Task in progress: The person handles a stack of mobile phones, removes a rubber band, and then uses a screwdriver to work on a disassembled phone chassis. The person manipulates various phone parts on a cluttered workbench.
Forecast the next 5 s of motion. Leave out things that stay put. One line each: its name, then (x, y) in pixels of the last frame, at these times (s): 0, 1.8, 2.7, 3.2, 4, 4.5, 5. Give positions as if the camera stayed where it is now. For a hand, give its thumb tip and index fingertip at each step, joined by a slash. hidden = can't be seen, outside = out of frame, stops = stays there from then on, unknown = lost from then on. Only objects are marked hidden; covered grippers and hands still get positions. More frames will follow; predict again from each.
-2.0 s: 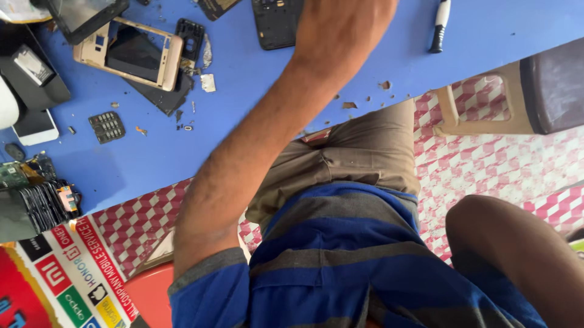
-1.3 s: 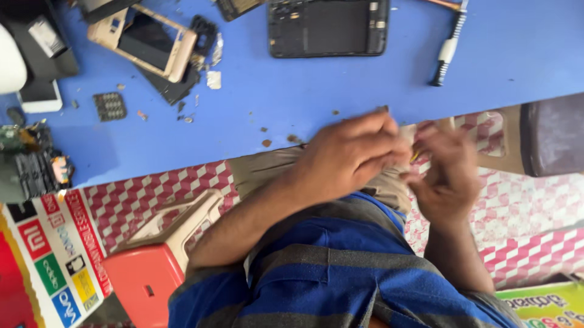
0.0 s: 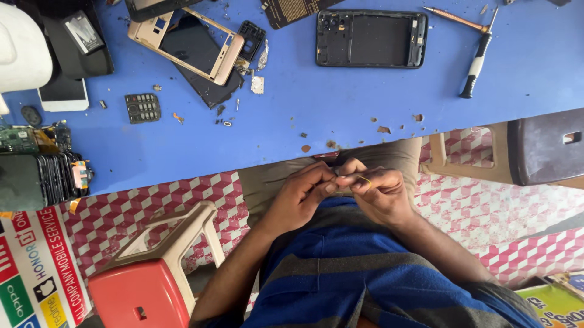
banded stack of phone screens: (41, 180) (41, 180) (49, 196) (74, 217) (225, 205) (356, 139) (357, 136)
yellow rubber band: (363, 179) hidden (218, 205) (209, 212) (266, 143) (415, 101) (421, 93)
right hand: (364, 193)/(362, 190) (305, 213)/(296, 212) (227, 204)/(217, 210) (218, 216)/(207, 217) (299, 233)/(277, 141) (388, 162)/(415, 100) (391, 167)/(412, 93)

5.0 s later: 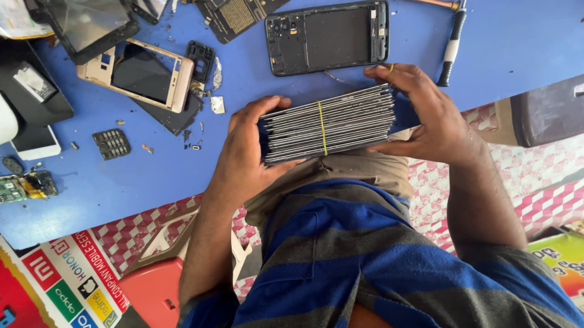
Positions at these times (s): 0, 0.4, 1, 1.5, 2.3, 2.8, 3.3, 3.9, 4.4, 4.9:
banded stack of phone screens: (327, 126) (328, 127) (340, 114) (340, 114) (328, 113) (337, 113) (322, 112) (321, 113) (316, 121) (350, 130)
yellow rubber band: (391, 68) (389, 81) (429, 71) (417, 89) (375, 101) (373, 93) (367, 81) (369, 78) (370, 75) (406, 94)
left hand: (301, 160)/(274, 98) (305, 158)/(276, 106) (319, 180)/(291, 91) (352, 152)/(330, 82) (350, 144)/(360, 80) (352, 131)/(380, 113) (353, 144)/(374, 97) (346, 144)/(377, 77) (355, 140)/(378, 79) (384, 154)/(404, 106)
right hand: (371, 150)/(380, 71) (365, 151)/(383, 81) (428, 94)/(418, 74) (402, 111)/(412, 78) (362, 144)/(376, 87) (367, 136)/(372, 77) (364, 136)/(369, 70) (364, 136)/(368, 69) (368, 139)/(370, 67) (389, 175)/(402, 94)

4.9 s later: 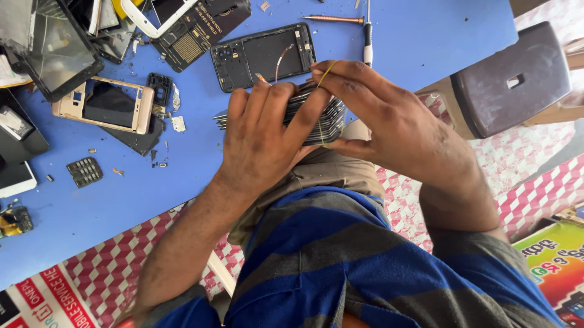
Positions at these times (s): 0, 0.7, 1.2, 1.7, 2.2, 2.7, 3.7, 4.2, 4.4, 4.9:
banded stack of phone screens: (287, 117) (251, 137) (244, 131) (239, 121) (240, 117) (233, 115) (229, 111) (226, 113) stops
yellow rubber band: (324, 80) (244, 96) (230, 92) (225, 84) (228, 83) (213, 82) (202, 78) (205, 109) (209, 112) (205, 108)
left hand: (327, 139)/(322, 88) (283, 142)/(235, 114) (279, 146)/(223, 111) (274, 138)/(215, 100) (277, 131)/(209, 97) (265, 141)/(209, 90) (266, 132)/(199, 86) (264, 147)/(186, 77) (242, 164)/(151, 76) (205, 130)/(199, 128)
right hand: (330, 152)/(313, 76) (277, 168)/(242, 93) (267, 164)/(232, 83) (260, 153)/(240, 68) (252, 152)/(247, 67) (247, 142)/(233, 61) (246, 137)/(221, 69) (247, 139)/(227, 69) (245, 139)/(228, 69) (245, 139)/(222, 75)

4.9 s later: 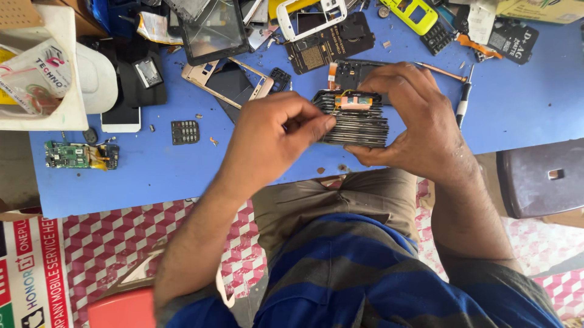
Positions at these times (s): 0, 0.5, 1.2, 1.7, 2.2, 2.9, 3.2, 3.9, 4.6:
banded stack of phone screens: (351, 119) (350, 122) (348, 118) (343, 117) (345, 118) (341, 101) (341, 97) (313, 101) (296, 112)
yellow rubber band: (334, 109) (332, 107) (317, 95) (320, 88) (314, 114) (306, 112) (308, 103) (341, 116) (334, 115)
left hand: (331, 127)/(320, 125) (325, 134)/(321, 128) (314, 110)/(301, 106) (310, 92)/(302, 86) (311, 112)/(303, 111) (334, 154)/(308, 66) (331, 140)/(313, 64) (311, 149)/(286, 74) (306, 153)/(278, 86)
right hand: (350, 146)/(366, 87) (349, 147)/(363, 88) (346, 144)/(360, 88) (345, 140)/(362, 87) (347, 140)/(366, 86) (340, 139)/(380, 59) (339, 140)/(384, 62) (367, 109)/(377, 91) (352, 110)/(363, 102)

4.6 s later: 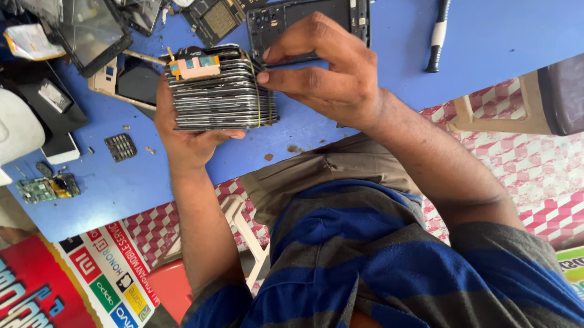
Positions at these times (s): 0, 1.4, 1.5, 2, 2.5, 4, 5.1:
banded stack of phone screens: (222, 91) (237, 81) (237, 80) (236, 70) (240, 72) (256, 69) (266, 67)
yellow rubber band: (257, 89) (273, 94) (273, 95) (274, 99) (278, 97) (271, 129) (284, 122)
left hand: (247, 137)/(191, 65) (253, 131)/(208, 55) (253, 130)/(208, 54) (250, 120)/(203, 38) (262, 123)/(204, 33) (271, 120)/(222, 30) (281, 120)/(231, 24)
right hand: (268, 82)/(264, 76) (285, 92)/(272, 94) (285, 93)/(271, 95) (296, 87)/(282, 93) (301, 94)/(287, 95) (294, 118)/(290, 122) (296, 109)/(302, 115)

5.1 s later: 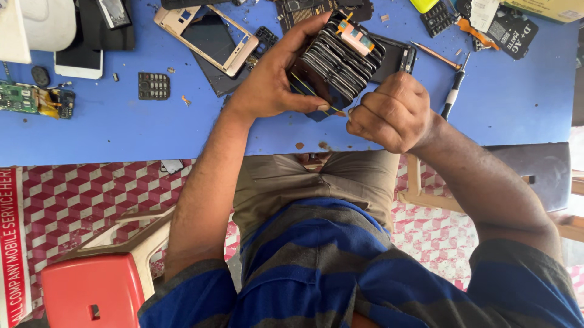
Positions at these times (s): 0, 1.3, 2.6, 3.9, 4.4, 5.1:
banded stack of phone screens: (336, 64) (322, 65) (305, 80) (294, 87) (297, 77) (288, 81)
yellow rubber band: (336, 111) (297, 89) (342, 84) (330, 93) (334, 85) (324, 86)
left hand: (326, 112)/(323, 20) (309, 112)/(308, 27) (335, 110)/(259, 61) (329, 115)/(328, 111) (335, 90)/(332, 86) (331, 93)/(317, 92)
right hand: (349, 104)/(359, 108) (333, 117)/(376, 51) (356, 83)/(359, 71) (300, 135)/(347, 85) (298, 114)/(348, 82) (288, 116)/(337, 85)

